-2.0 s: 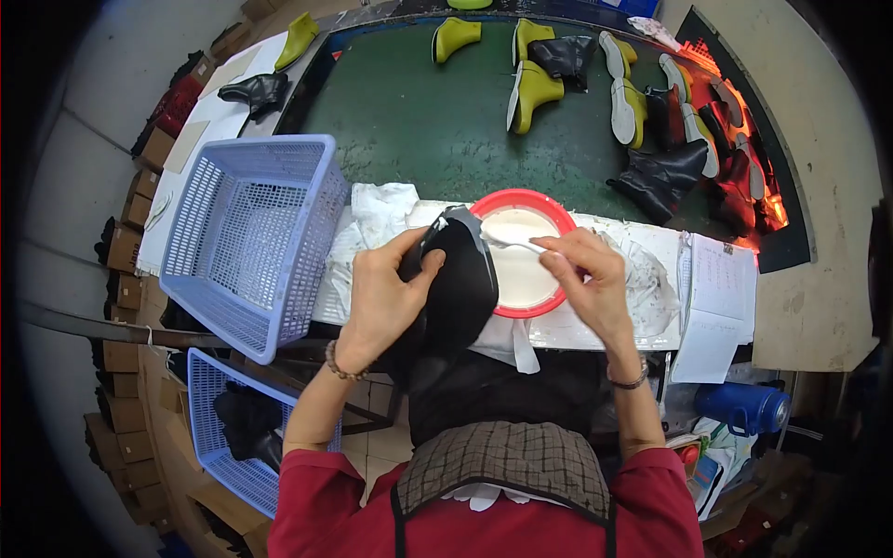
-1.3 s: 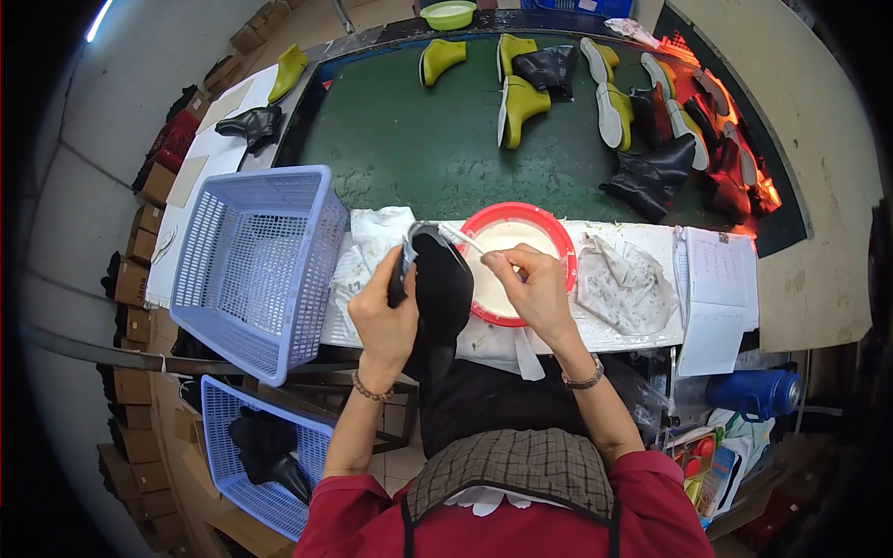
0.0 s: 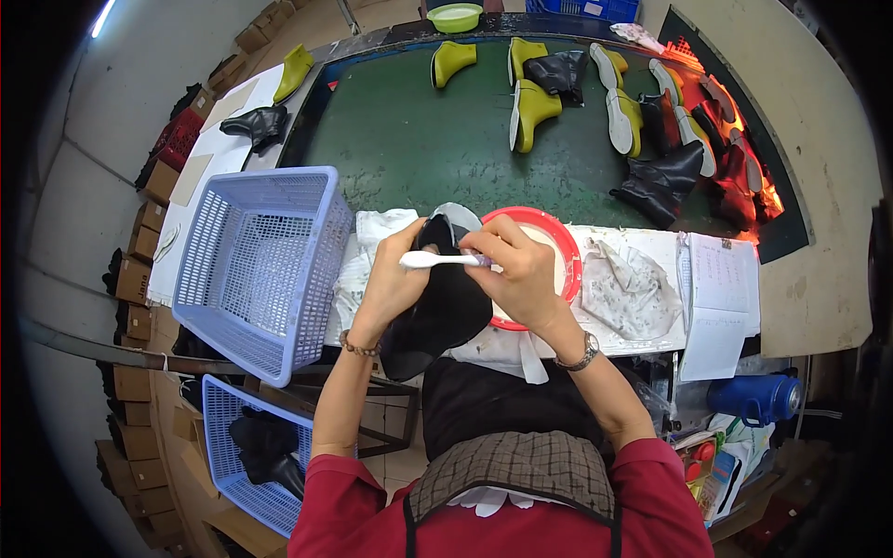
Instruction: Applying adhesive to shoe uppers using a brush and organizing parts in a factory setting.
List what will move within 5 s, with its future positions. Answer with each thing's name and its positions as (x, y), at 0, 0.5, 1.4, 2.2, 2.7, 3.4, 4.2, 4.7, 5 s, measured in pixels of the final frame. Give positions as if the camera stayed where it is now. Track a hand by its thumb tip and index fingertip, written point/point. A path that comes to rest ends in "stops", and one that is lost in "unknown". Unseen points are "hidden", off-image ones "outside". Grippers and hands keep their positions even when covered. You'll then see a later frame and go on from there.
white and purple toothbrush: (449, 259) (583, 271) (602, 283) stops
metal scissors: hidden hidden (657, 533) (696, 441) (699, 431) (690, 431) (692, 414) (690, 413) (685, 424)
black leather boot upper: (438, 300) (450, 355) (639, 403) (639, 408) (638, 403) (629, 404) (628, 406) (624, 415) (620, 419)
left hand: (436, 249)/(441, 227) (465, 289)/(465, 261) (678, 385)/(672, 384) (675, 405)/(674, 395) (670, 398)/(670, 388) (667, 399)/(672, 381) (669, 396)/(670, 385) (666, 407)/(668, 395) (658, 413)/(659, 402)
right hand: (474, 259)/(472, 245) (592, 273)/(601, 261) (645, 544)/(662, 539) (672, 468)/(711, 438) (681, 464)/(715, 426) (666, 454)/(700, 428) (672, 444)/(704, 416) (673, 439)/(702, 413) (667, 447)/(697, 424)

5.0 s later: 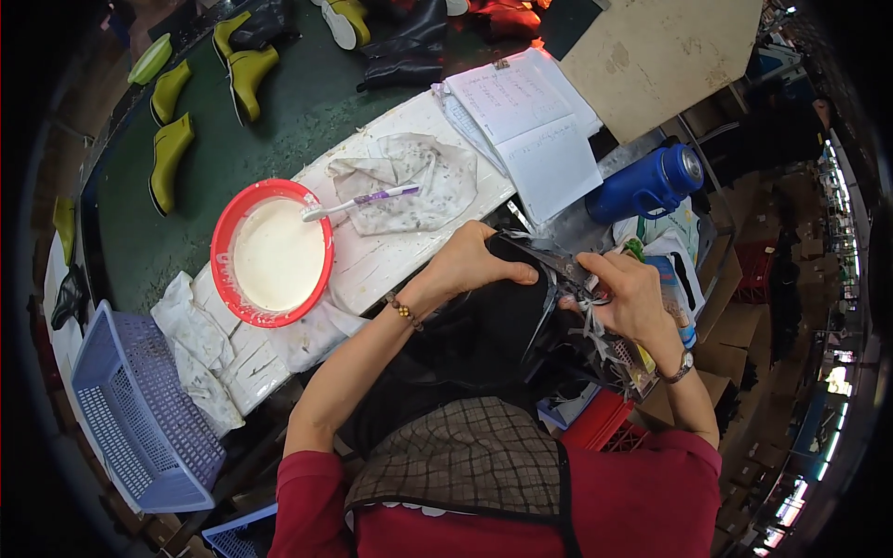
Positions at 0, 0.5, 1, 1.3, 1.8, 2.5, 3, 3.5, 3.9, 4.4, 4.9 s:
white and purple toothbrush: (360, 201) (360, 201) (360, 201) (360, 201) (360, 201) (349, 203) (307, 207) (324, 206) (263, 242) (265, 265) (192, 316)
metal scissors: (569, 271) (577, 304) (619, 337) (645, 333) (656, 334) hidden hidden hidden hidden hidden (658, 330)
black leather boot upper: (491, 314) (497, 333) (449, 322) (433, 313) (432, 319) (226, 419) (223, 377) (221, 361) (258, 380) (230, 366) (195, 348)
left hand: (527, 281)/(523, 267) (537, 307)/(523, 285) (482, 289)/(471, 282) (450, 290)/(454, 264) (435, 303)/(427, 281) (206, 394)/(200, 383) (205, 355)/(202, 345) (201, 336)/(203, 324) (252, 346)/(250, 334) (214, 340)/(211, 334) (163, 335)/(160, 317)
right hand: (567, 306)/(584, 263) (561, 335)/(580, 301) (594, 346)/(597, 345) (626, 346)/(639, 325) (658, 354)/(658, 325) (375, 202)/(359, 190) (333, 208)/(330, 197) (347, 193)/(341, 188) (283, 226)/(265, 218) (283, 259)/(266, 249) (215, 372)/(211, 332)

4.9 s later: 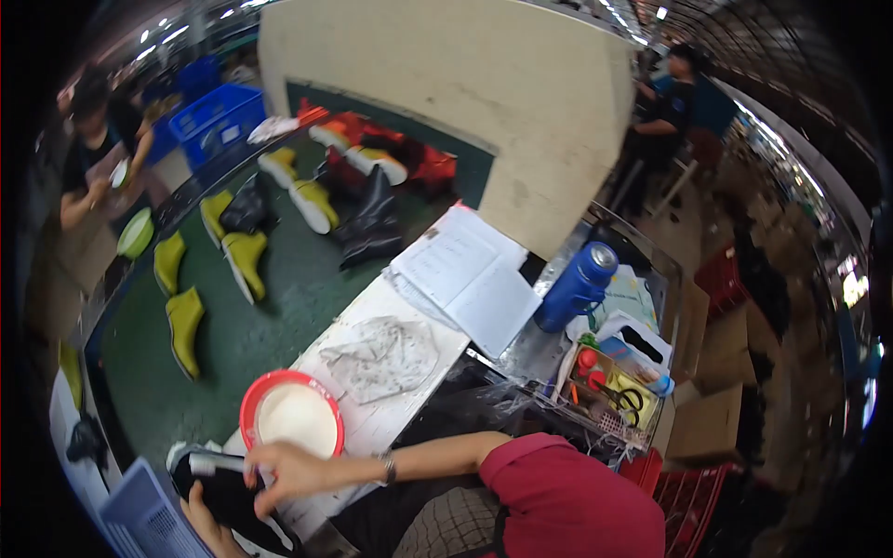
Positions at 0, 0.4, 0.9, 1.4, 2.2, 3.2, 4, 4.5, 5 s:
white and purple toothbrush: (237, 466) (268, 525) (265, 423) (314, 391) (314, 420) (329, 393) (285, 391) (305, 387) (265, 406)
black leather boot upper: (230, 495) (222, 473) (220, 460) (246, 449) (239, 426) (236, 480) (273, 488) (281, 486) (336, 482)
left hand: (199, 482)/(193, 466) (194, 483)/(192, 465) (269, 496)/(222, 485) (288, 496)/(241, 472) (279, 478)/(234, 456) (268, 548)/(249, 522) outside/(269, 539) outside/(277, 532) (320, 550)/(312, 499)
right hand: (264, 508)/(255, 479) (273, 523)/(270, 510) (292, 429)/(267, 399) (325, 395)/(319, 384) (325, 419)/(314, 408) (330, 386)/(330, 382) (294, 388)/(283, 384) (314, 382)/(306, 376) (274, 402)/(263, 394)

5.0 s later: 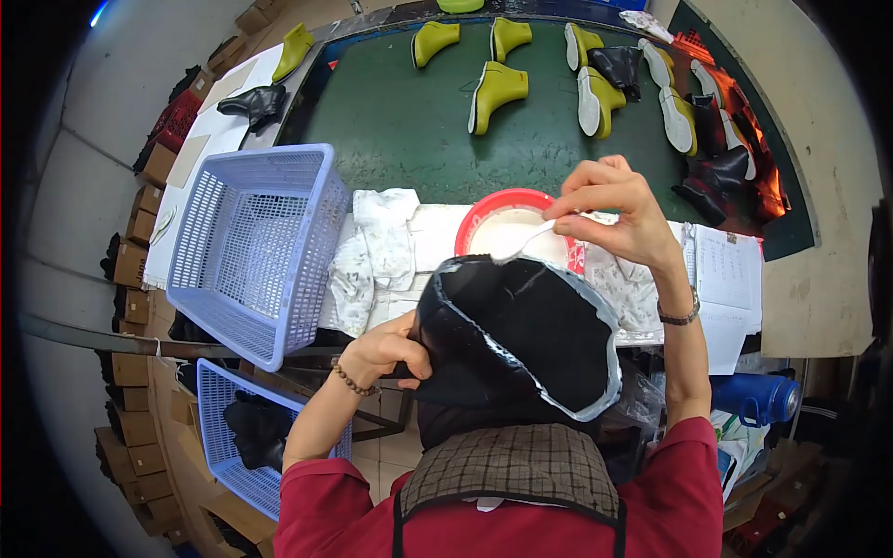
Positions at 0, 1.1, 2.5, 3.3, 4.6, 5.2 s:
white and purple toothbrush: (547, 226) (649, 239) (630, 223) (467, 253) (570, 245) (565, 255)
black leather boot upper: (513, 339) (675, 141) (674, 151) stops
black leather boot upper: (257, 424) (257, 424) (218, 458) (420, 343) (467, 299) (414, 260)
left hand: (422, 373)/(466, 327) (646, 169)/(651, 141) (239, 467)/(233, 470) (362, 341)/(351, 344) (452, 264)/(450, 252) (414, 257)/(357, 210)
right hand: (561, 231)/(557, 215) (642, 250)/(636, 252) (628, 234)/(620, 234) (445, 301)/(443, 256) (574, 252)/(574, 240) (579, 258)/(580, 247)

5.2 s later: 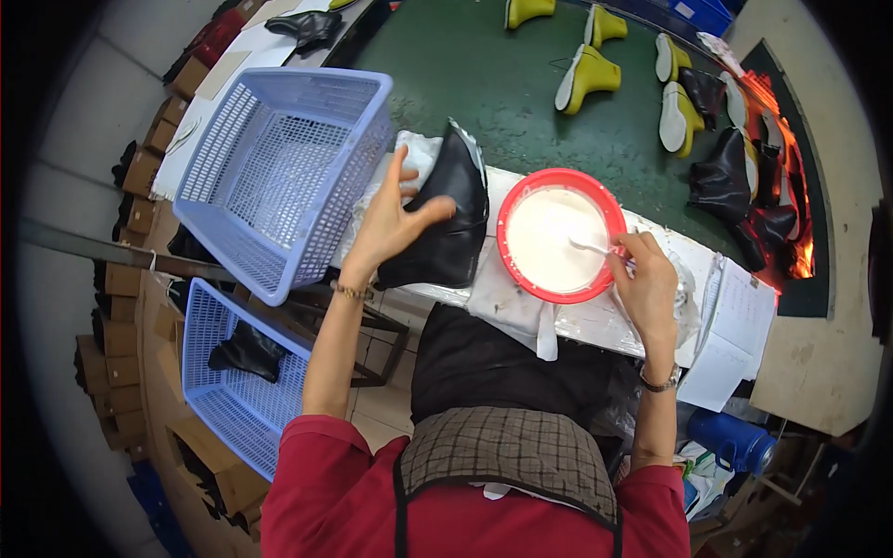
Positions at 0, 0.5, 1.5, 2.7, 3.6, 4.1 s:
white and purple toothbrush: (604, 250) (621, 263) (638, 241) (598, 303) (623, 225) (625, 225)
black leather boot upper: (446, 216) (457, 211) (541, 219) (569, 139) (458, 217) (453, 226)
left hand: (453, 214)/(401, 151) (427, 254)/(429, 190) (483, 280)/(479, 218) (512, 195)/(509, 152) (391, 235)/(390, 195) (409, 241)/(410, 196)
right hand: (617, 257)/(621, 246) (628, 262)/(630, 250) (644, 251)/(647, 240) (613, 305)/(615, 291) (631, 234)/(632, 220) (630, 234)/(630, 219)

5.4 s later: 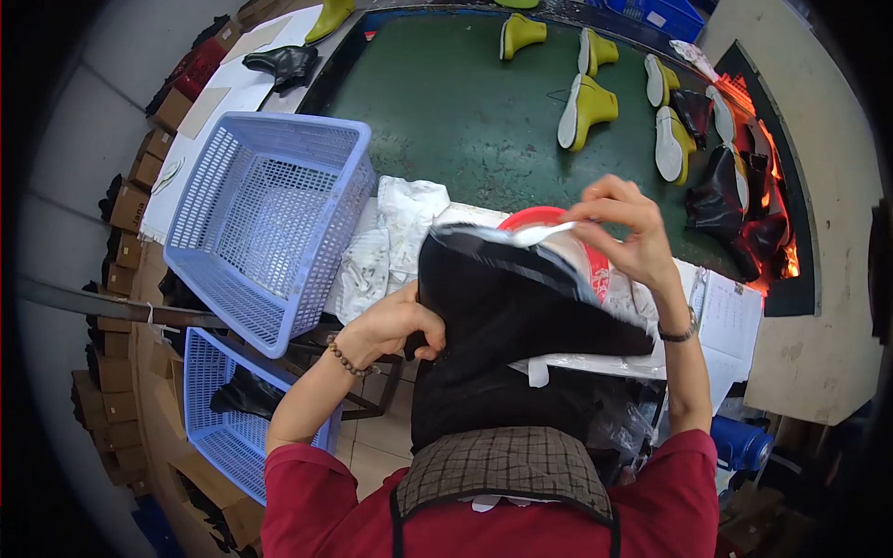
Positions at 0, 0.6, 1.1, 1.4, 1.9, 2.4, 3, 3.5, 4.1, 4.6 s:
white and purple toothbrush: (565, 227) (669, 254) (661, 257) (666, 255) (657, 250) (543, 333) (595, 279) (592, 283) (590, 277) (586, 241)
black leather boot upper: (513, 300) (590, 131) (629, 94) (651, 129) stops
black leather boot upper: (247, 395) (247, 395) (247, 395) (247, 395) (258, 386) (422, 389) (447, 385) (489, 353) (482, 341) (472, 273)
left hand: (438, 343)/(472, 309) (561, 168)/(562, 165) (638, 129)/(633, 128) (448, 198)/(446, 154) (243, 394)/(246, 396) (375, 407)/(372, 376) (452, 367)/(455, 346) (492, 321)/(486, 318) (485, 304)/(483, 293) (469, 231)/(448, 208)
right hand: (584, 228)/(580, 214) (665, 264)/(655, 265) (660, 268)/(652, 270) (669, 257)/(656, 252) (657, 265)/(659, 252) (503, 354)/(510, 291) (593, 292)/(600, 279) (600, 287)/(604, 273) (593, 283)/(595, 270) (537, 287)/(547, 259)

